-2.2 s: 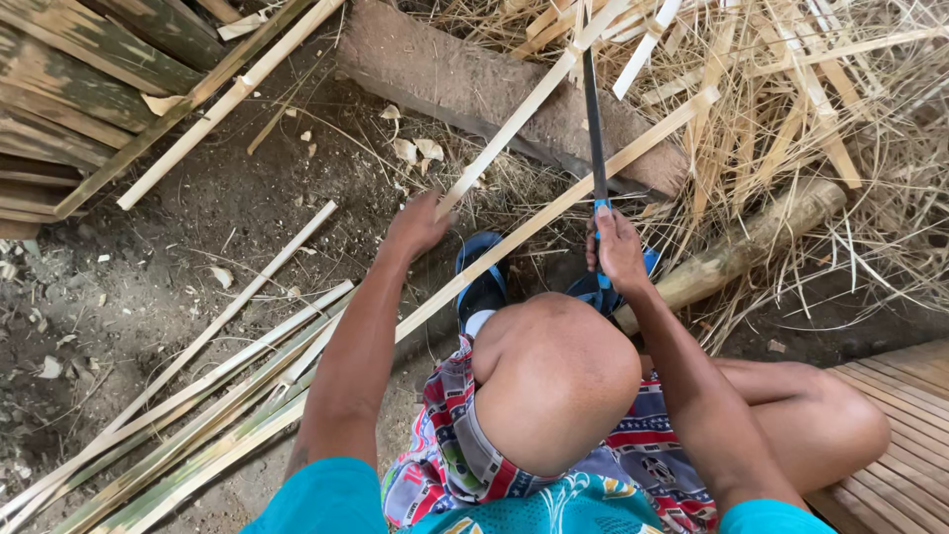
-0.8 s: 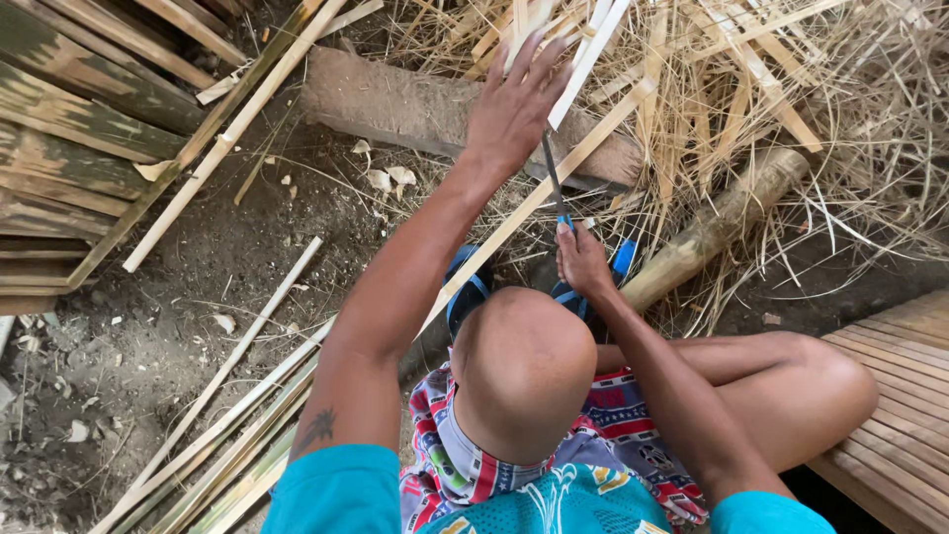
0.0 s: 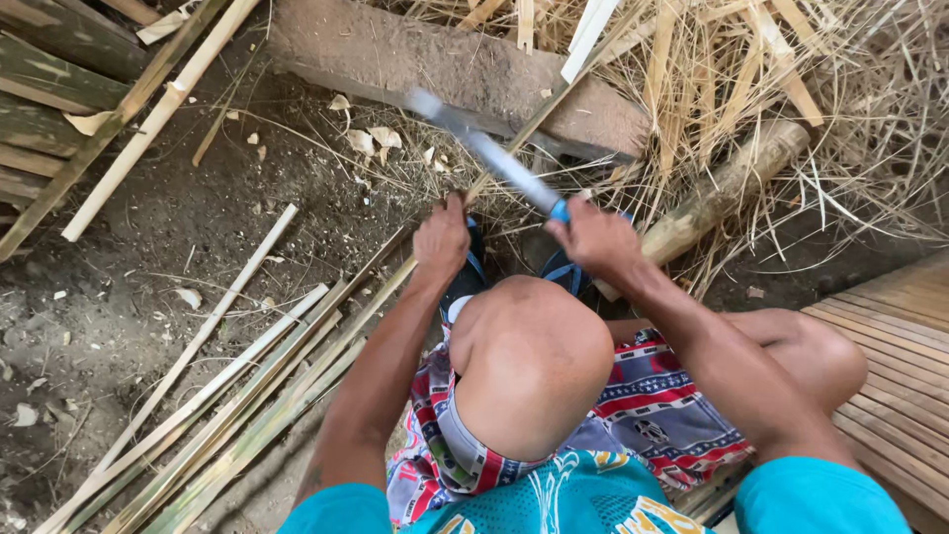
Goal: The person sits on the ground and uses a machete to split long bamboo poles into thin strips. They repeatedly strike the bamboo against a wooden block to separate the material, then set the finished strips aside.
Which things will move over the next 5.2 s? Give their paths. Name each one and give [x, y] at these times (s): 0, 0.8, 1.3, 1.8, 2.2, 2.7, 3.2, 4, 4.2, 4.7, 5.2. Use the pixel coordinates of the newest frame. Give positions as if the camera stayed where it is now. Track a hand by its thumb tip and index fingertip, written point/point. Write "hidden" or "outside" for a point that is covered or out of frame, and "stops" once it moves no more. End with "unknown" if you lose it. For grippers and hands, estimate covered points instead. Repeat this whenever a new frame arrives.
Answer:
machete with blue handle: [507, 166] [721, 77] [494, 195] [669, 85] [482, 211] [540, 156] [482, 195] [653, 76] [565, 96] [561, 112] [512, 168]
long bamboo strip with green back: [442, 231] [433, 235] [442, 226] [418, 255] [430, 236] [420, 250] [414, 251] [375, 268] [346, 270] [285, 309] [178, 241]
left hand: [462, 211]/[458, 205] [451, 223]/[443, 222] [461, 216]/[456, 229] [443, 236]/[436, 239] [457, 221]/[445, 209] [442, 233]/[434, 223] [441, 224]/[436, 231] [401, 246]/[387, 232] [439, 252]/[430, 237] [402, 193]/[386, 175] [317, 154]/[308, 148]
right hand: [551, 223]/[577, 218] [711, 121]/[712, 144] [554, 224]/[583, 215] [664, 137]/[677, 157] [540, 241]/[568, 229] [597, 199]/[631, 192] [535, 232]/[560, 223] [654, 135]/[660, 153] [592, 170]/[621, 166] [589, 181]/[611, 163] [540, 225]/[547, 210]

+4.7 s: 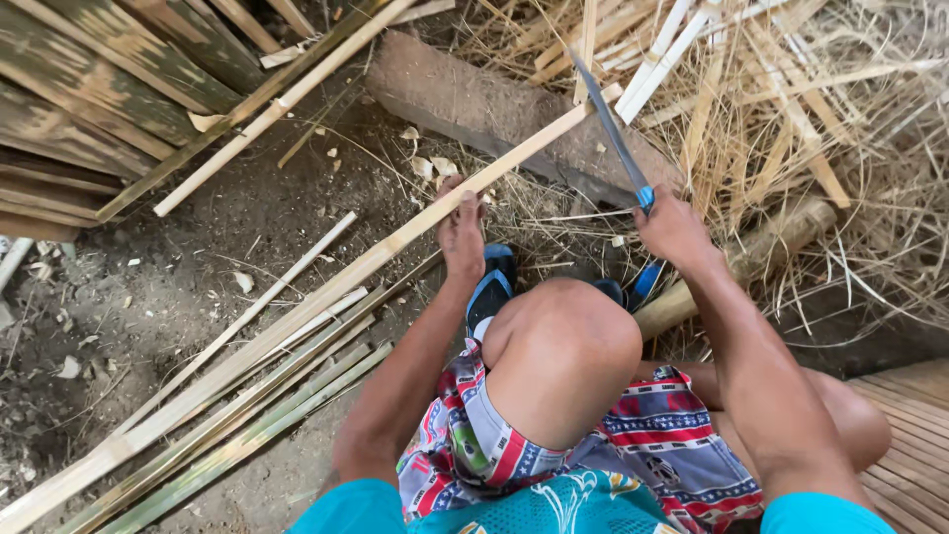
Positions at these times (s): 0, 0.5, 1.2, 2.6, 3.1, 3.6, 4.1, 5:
machete with blue handle: [618, 145] [568, 189] [602, 179] [676, 164] [656, 154] [563, 200] [720, 133] [642, 146]
long bamboo strip with green back: [356, 273] [319, 172] [402, 119] [511, 227] [487, 240] [492, 238] [474, 256] [484, 240]
left hand: [465, 197]/[453, 180] [411, 144]/[405, 137] [436, 181]/[442, 176] [517, 239]/[509, 217] [495, 245]/[489, 210] [503, 241]/[493, 237] [484, 257]/[474, 252] [501, 242]/[493, 220]
right hand: [637, 209]/[658, 197] [586, 243]/[593, 232] [589, 189]/[588, 200] [644, 215]/[643, 218] [660, 229]/[674, 219] [602, 262]/[623, 259] [724, 175]/[729, 198] [665, 205]/[689, 211]

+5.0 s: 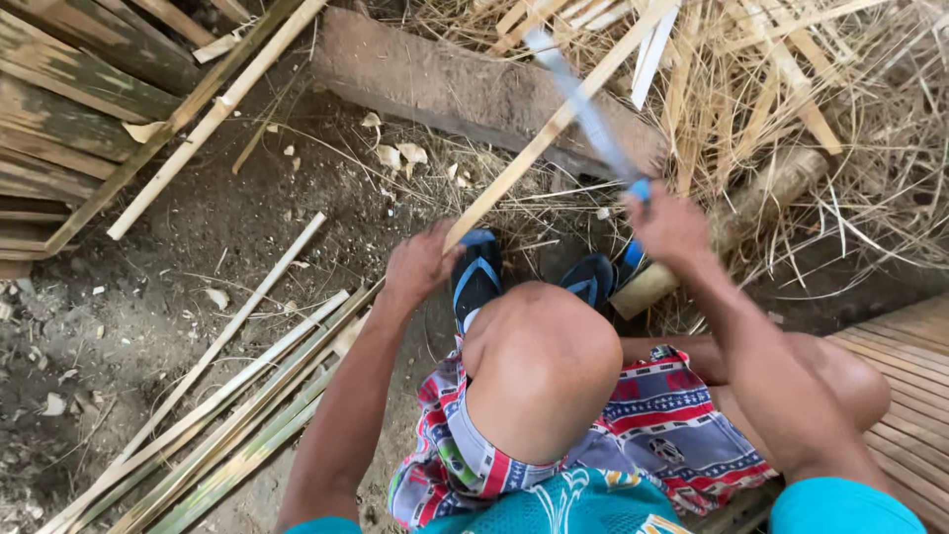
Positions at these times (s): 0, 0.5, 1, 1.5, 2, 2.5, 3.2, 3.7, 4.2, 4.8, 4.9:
machete with blue handle: [596, 131] [574, 129] [568, 143] [620, 117] [551, 150] [600, 125] [491, 232] [551, 152] [608, 132] [643, 116] [619, 124]
long bamboo strip with green back: [442, 248] [436, 236] [447, 237] [462, 210] [458, 218] [442, 254] [458, 244] [442, 254] [450, 249] [470, 239] [484, 228]
left hand: [459, 249]/[449, 224] [449, 239]/[438, 235] [459, 232]/[456, 234] [489, 200]/[478, 184] [473, 213]/[471, 200] [458, 250]/[438, 245] [459, 248]/[455, 252] [446, 252]/[442, 246] [457, 254]/[451, 226] [481, 239]/[478, 218] [502, 223]/[500, 196]
right hand: [626, 193]/[652, 195] [613, 201]/[638, 193] [595, 204]/[620, 211] [643, 171]/[659, 187] [605, 205]/[629, 201] [617, 191]/[645, 193] [562, 265]/[583, 256] [590, 224]/[612, 224] [643, 190]/[662, 202] [662, 177]/[680, 193] [649, 193]/[662, 205]

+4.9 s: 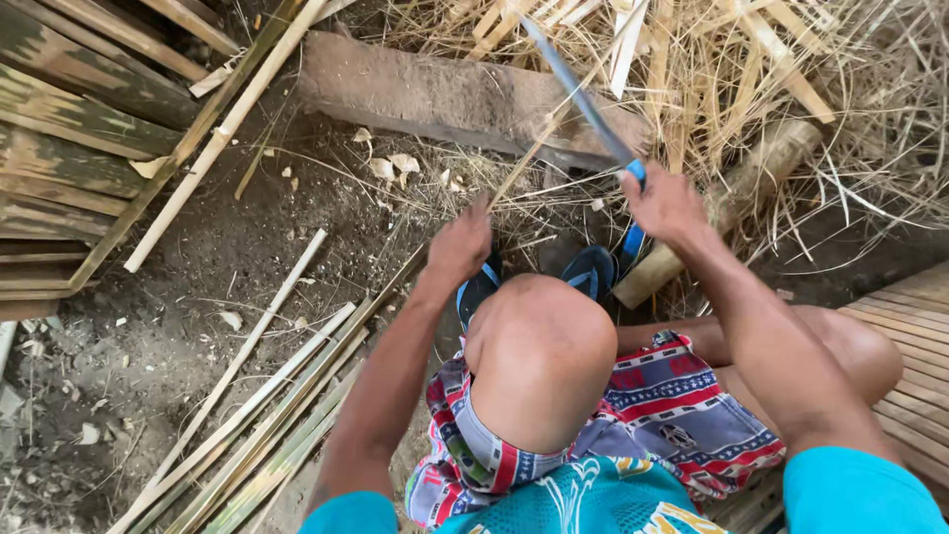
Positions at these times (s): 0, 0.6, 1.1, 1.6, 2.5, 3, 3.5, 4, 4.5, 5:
machete with blue handle: [590, 111] [576, 121] [630, 97] [536, 148] [516, 187] [510, 186] [602, 98] [514, 187] [612, 97] [525, 167]
long bamboo strip with green back: [467, 228] [448, 245] [425, 257] [438, 244] [435, 253] [447, 243] [445, 251] [460, 228] [458, 210] [426, 242]
left hand: [485, 221]/[480, 195] [458, 238]/[452, 244] [432, 260]/[430, 261] [452, 242]/[437, 235] [444, 245]/[434, 240] [458, 236]/[454, 235] [458, 245]/[446, 238] [474, 209]/[472, 204] [488, 187]/[482, 184] [438, 239]/[433, 232]
right hand: [627, 178]/[642, 188] [616, 181]/[644, 184] [657, 159]/[675, 183] [569, 219]/[595, 216] [588, 212]/[616, 202] [561, 234]/[591, 226] [633, 155]/[649, 174] [572, 230]/[596, 218] [635, 148]/[654, 162] [582, 213]/[612, 201]

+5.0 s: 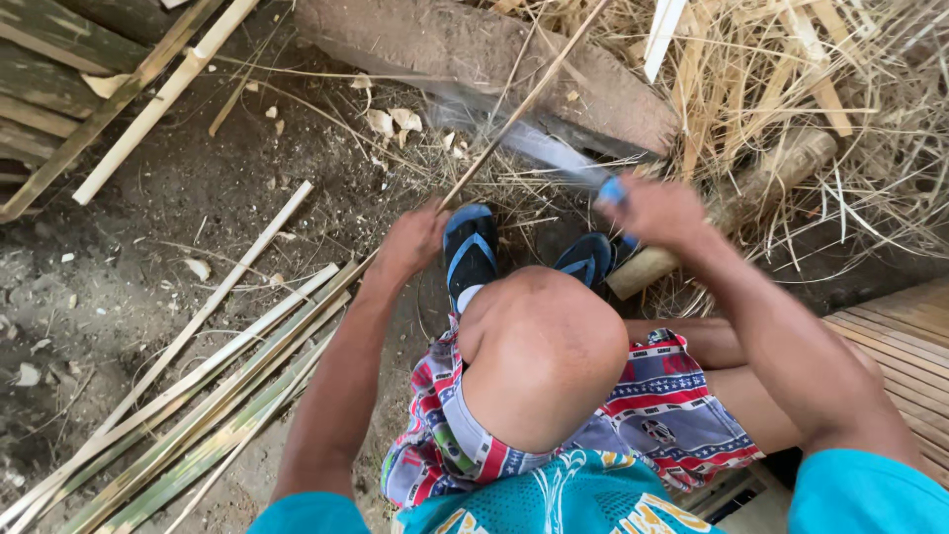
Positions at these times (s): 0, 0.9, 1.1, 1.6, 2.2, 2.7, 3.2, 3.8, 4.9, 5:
machete with blue handle: [546, 151] [724, 60] [549, 141] [588, 98] [521, 159] [491, 208] [644, 88] [645, 89] [610, 101] [527, 165]
long bamboo strip with green back: [433, 217] [405, 248] [431, 232] [423, 243] [436, 224] [440, 221] [432, 241] [436, 226] [430, 234] [441, 223]
left hand: [446, 215]/[441, 208] [411, 247]/[403, 248] [444, 229]/[438, 240] [430, 244]/[422, 246] [446, 222]/[437, 220] [442, 221]/[442, 207] [436, 252]/[427, 223] [443, 228]/[440, 206] [444, 236]/[430, 221] [454, 224]/[440, 214]
right hand: [599, 207]/[630, 198] [714, 108]/[717, 138] [595, 203]/[622, 201] [638, 166]/[654, 176] [575, 219]/[600, 214] [564, 234]/[590, 226] [663, 155]/[682, 170] [662, 165]/[675, 180] [636, 174]/[661, 182] [575, 229]/[601, 223]

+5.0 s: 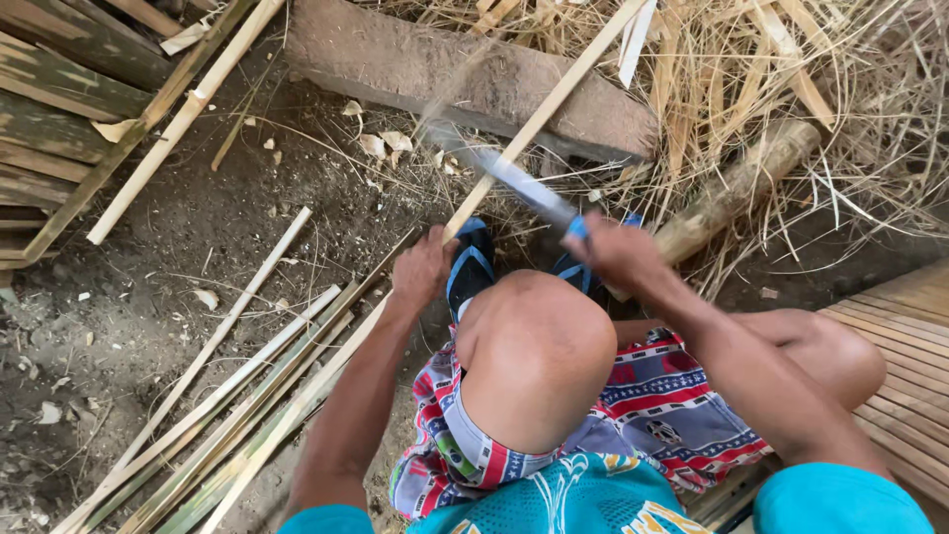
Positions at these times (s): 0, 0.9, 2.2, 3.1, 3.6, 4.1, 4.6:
machete with blue handle: [519, 181] [493, 217] [577, 107] [588, 100] [608, 97] [520, 181] [612, 94]
long bamboo strip with green back: [440, 242] [448, 240] [434, 241] [437, 247] [422, 260] [437, 237] [431, 248]
left hand: [453, 242]/[438, 233] [458, 232]/[456, 243] [446, 242]/[439, 228] [445, 245]/[438, 233] [432, 255]/[424, 246] [450, 233]/[444, 235] [437, 248]/[432, 234]
right hand: [570, 239]/[596, 232] [562, 249]/[587, 236] [613, 175]/[640, 169] [624, 163]/[656, 172] [639, 156]/[670, 161] [569, 233]/[596, 222] [640, 159]/[668, 171]

